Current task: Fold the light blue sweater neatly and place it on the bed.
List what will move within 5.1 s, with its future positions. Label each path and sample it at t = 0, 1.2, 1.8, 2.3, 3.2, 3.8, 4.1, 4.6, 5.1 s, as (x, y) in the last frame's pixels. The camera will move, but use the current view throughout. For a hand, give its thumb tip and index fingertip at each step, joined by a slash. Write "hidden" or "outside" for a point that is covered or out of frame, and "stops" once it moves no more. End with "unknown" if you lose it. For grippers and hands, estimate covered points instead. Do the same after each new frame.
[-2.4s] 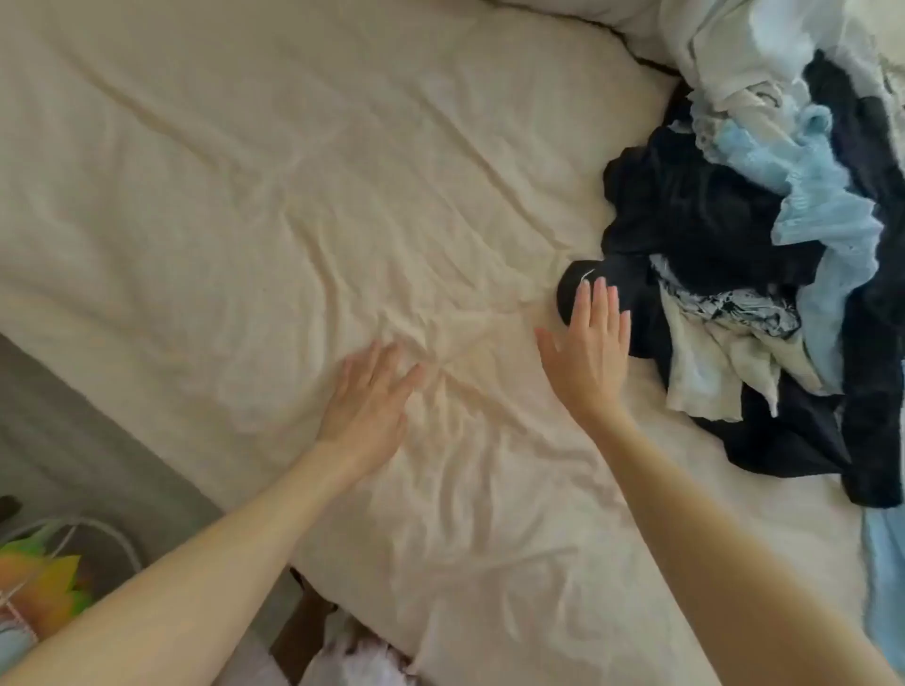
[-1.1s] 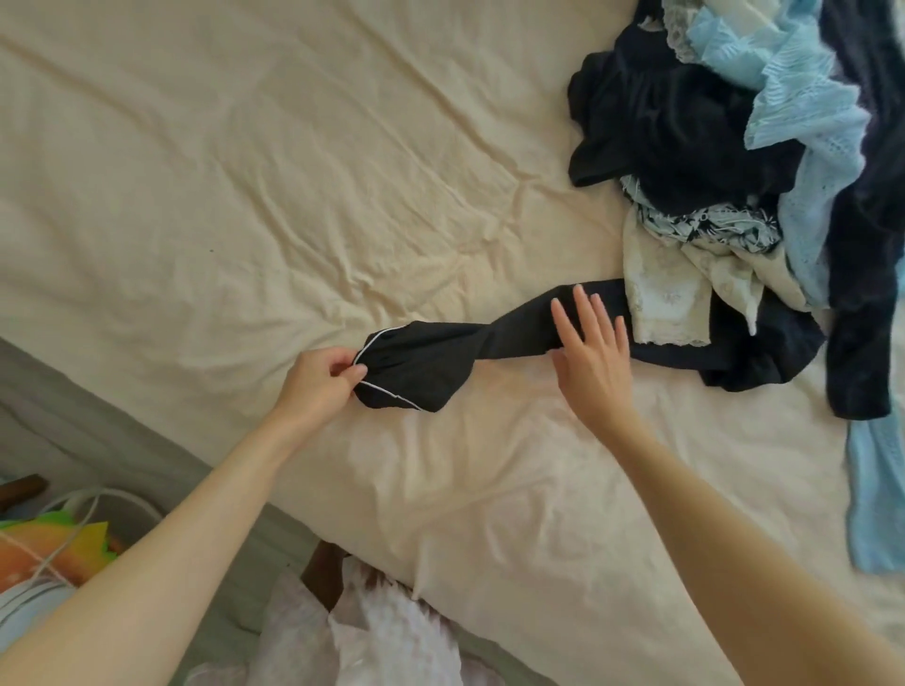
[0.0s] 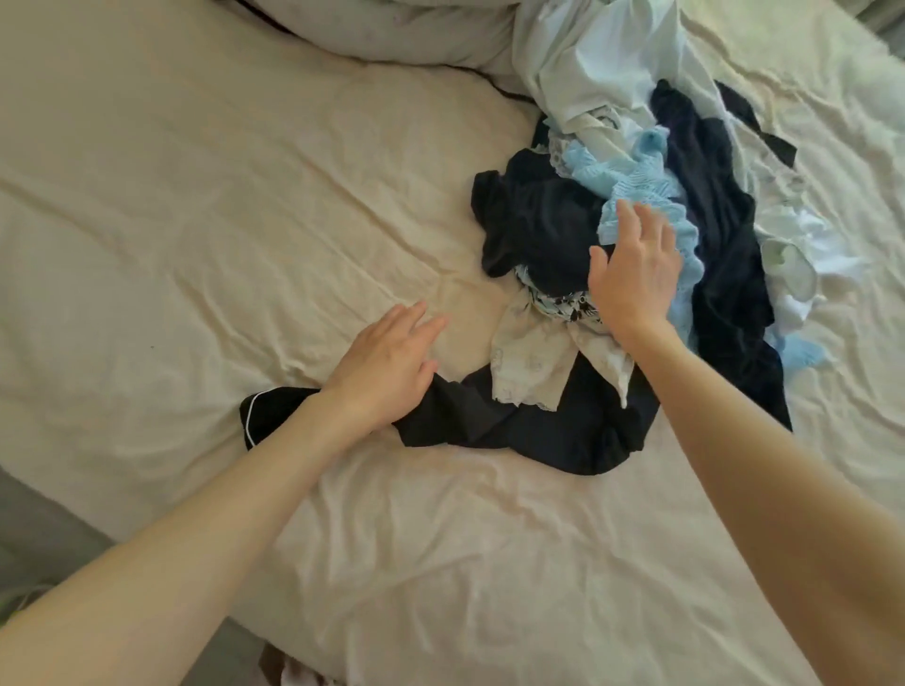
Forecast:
light blue knit sweater: (643, 191) (643, 342) outside hidden hidden hidden hidden hidden hidden
left hand: (435, 351)/(444, 298) (531, 509)/(555, 491) outside unknown
right hand: (598, 245)/(628, 197) (644, 380)/(630, 385) unknown

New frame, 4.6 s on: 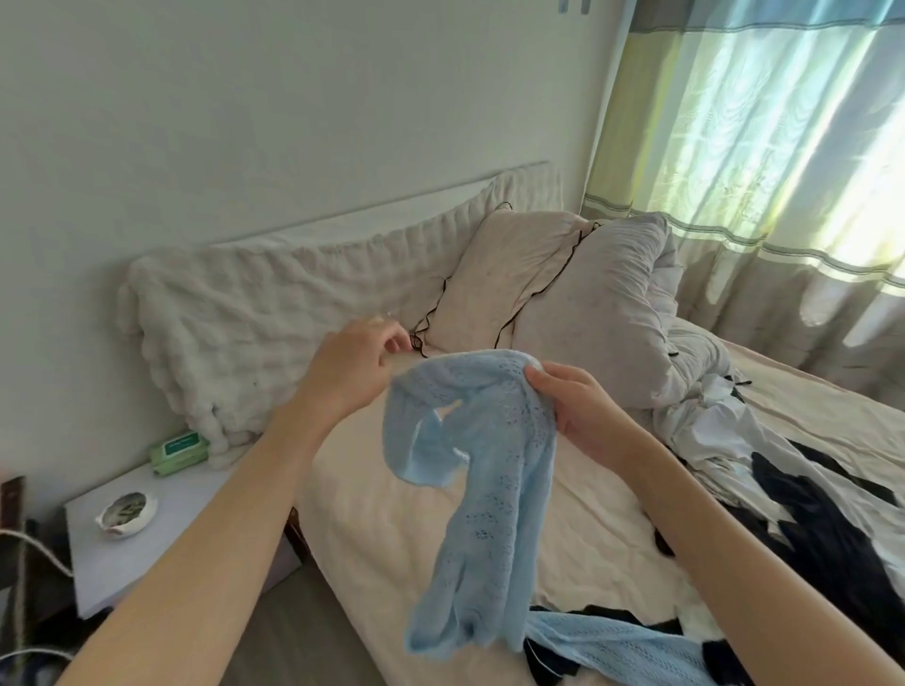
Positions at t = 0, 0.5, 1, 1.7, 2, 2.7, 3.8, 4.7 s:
light blue knit sweater: (488, 488) (521, 527) (529, 551) (555, 538) (552, 571) (564, 536) outside outside
left hand: (387, 355)/(403, 344) (508, 479)/(493, 443) (543, 434)/(542, 436) (501, 456)/(502, 456) (566, 462)/(567, 453) (423, 482)/(423, 486) (501, 522)/(502, 509) (499, 507)/(553, 541)
right hand: (521, 370)/(503, 382) (543, 389)/(527, 396) (577, 457)/(579, 420) (616, 442)/(614, 430) (573, 468)/(569, 464) (633, 407)/(650, 422) outside unknown

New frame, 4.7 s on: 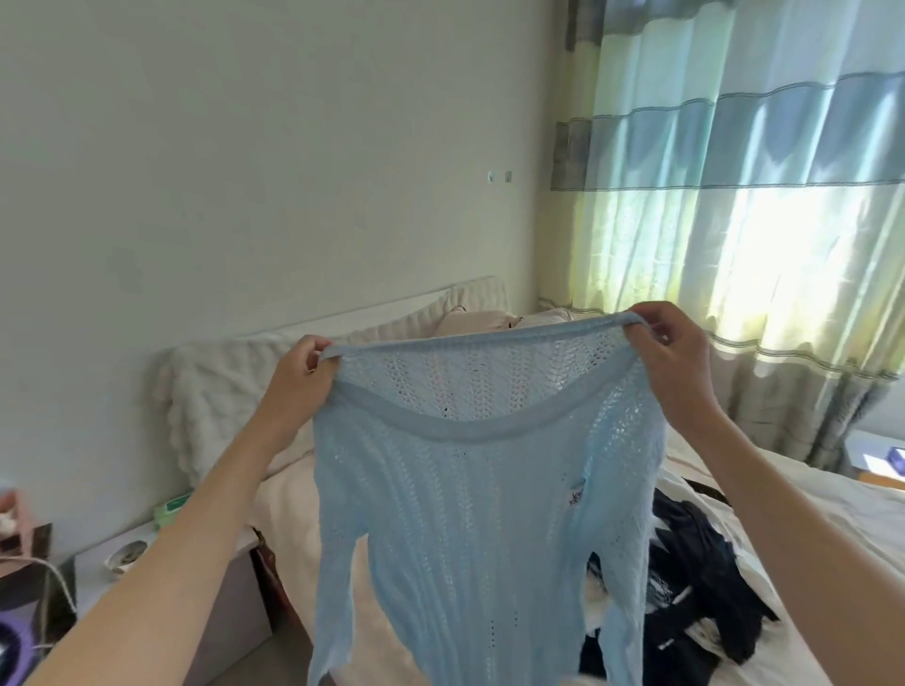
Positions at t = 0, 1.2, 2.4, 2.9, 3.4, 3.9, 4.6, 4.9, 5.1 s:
light blue knit sweater: (481, 509) (454, 588) (486, 557) (471, 611) (455, 600) (436, 576) (449, 597) (463, 597) (467, 586)
left hand: (335, 349)/(344, 352) (311, 403)/(316, 407) (402, 424)/(400, 423) (405, 563)/(400, 548) (393, 555)/(377, 547) (354, 530)/(350, 530) (420, 528)/(414, 516) (484, 535)/(483, 522) (493, 514)/(489, 516)
right hand: (623, 322)/(619, 312) (585, 441)/(593, 444) (552, 413)/(562, 415) (486, 544)/(494, 530) (455, 537)/(467, 536) (439, 493)/(438, 491) (479, 529)/(484, 521) (540, 523)/(547, 537) (528, 518)/(541, 529)

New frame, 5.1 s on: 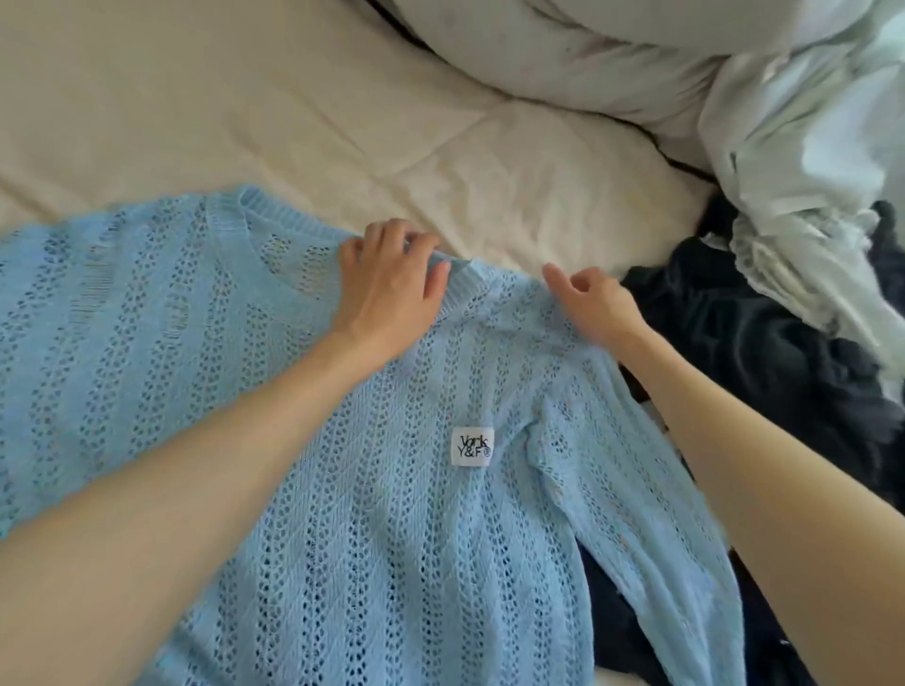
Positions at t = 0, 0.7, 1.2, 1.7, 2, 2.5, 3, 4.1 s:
light blue knit sweater: (346, 453) (366, 444) (347, 474) (371, 488) (378, 518) (374, 538) (450, 650) (320, 538)
left hand: (446, 257)/(432, 245) (472, 268)/(469, 232) (536, 435)/(536, 373) outside/(529, 618) outside outside outside (242, 631)/(229, 576)
right hand: (542, 263)/(573, 306) (572, 295)/(590, 275) (617, 420)/(632, 415) outside outside outside outside (553, 527)/(535, 510)

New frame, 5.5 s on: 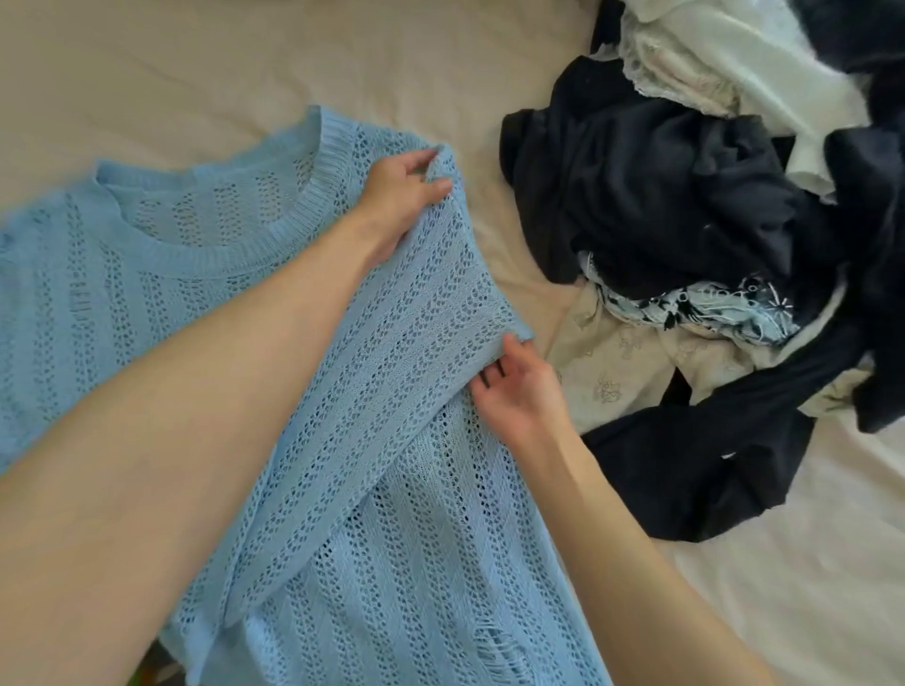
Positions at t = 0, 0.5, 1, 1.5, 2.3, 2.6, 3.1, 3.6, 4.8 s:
light blue knit sweater: (304, 403) (313, 391) (257, 416) (213, 456) (149, 517) (140, 522) (147, 531) (184, 509) (175, 538)
left hand: (446, 192)/(429, 158) (466, 160)/(452, 163) (345, 362)/(319, 330) (215, 493)/(219, 478) (151, 546)/(176, 557) (167, 563)/(175, 576) (149, 606)/(172, 603) (149, 611)/(155, 613) outside
right hand: (494, 335)/(497, 320) (514, 319)/(512, 309) (429, 394)/(428, 396) (310, 522)/(306, 527) (215, 589)/(204, 602) (197, 618)/(185, 641) (215, 637)/(205, 642) (230, 615)/(230, 625) outside/(221, 642)

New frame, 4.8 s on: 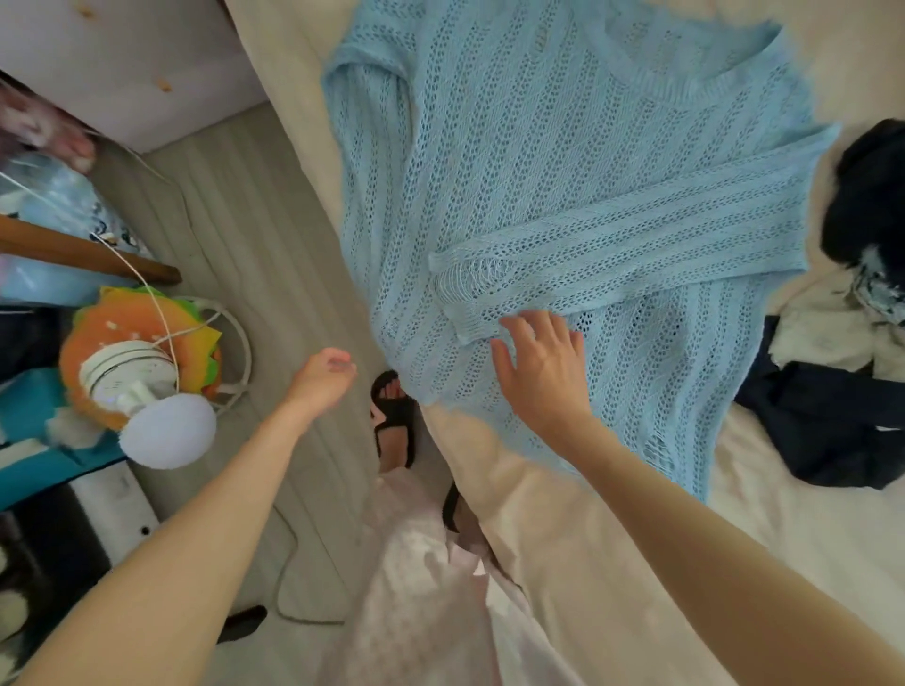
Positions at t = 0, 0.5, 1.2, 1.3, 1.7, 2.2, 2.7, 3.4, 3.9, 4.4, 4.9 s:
light blue knit sweater: (580, 226) (556, 193) (577, 182) (589, 197) (604, 212) (652, 181) (640, 216) (610, 220) (596, 223) (615, 219) (586, 191)
left hand: (351, 363)/(348, 359) (358, 252)/(351, 250) (438, 296)/(477, 272) (452, 324)/(482, 307) (441, 285)/(418, 300) (495, 225)/(499, 199) (637, 374)/(651, 390) (581, 330)/(584, 323) (619, 357)/(622, 360) (450, 171)/(453, 159) (442, 78)/(434, 77)
right hand: (498, 338)/(505, 328) (447, 283)/(457, 236) (526, 249)/(493, 253) (531, 275)/(511, 280) (505, 289)/(492, 292) (589, 281)/(558, 285) (608, 319)/(605, 327) (649, 343)/(663, 365) (727, 377)/(721, 377) (625, 165)/(630, 163) outside

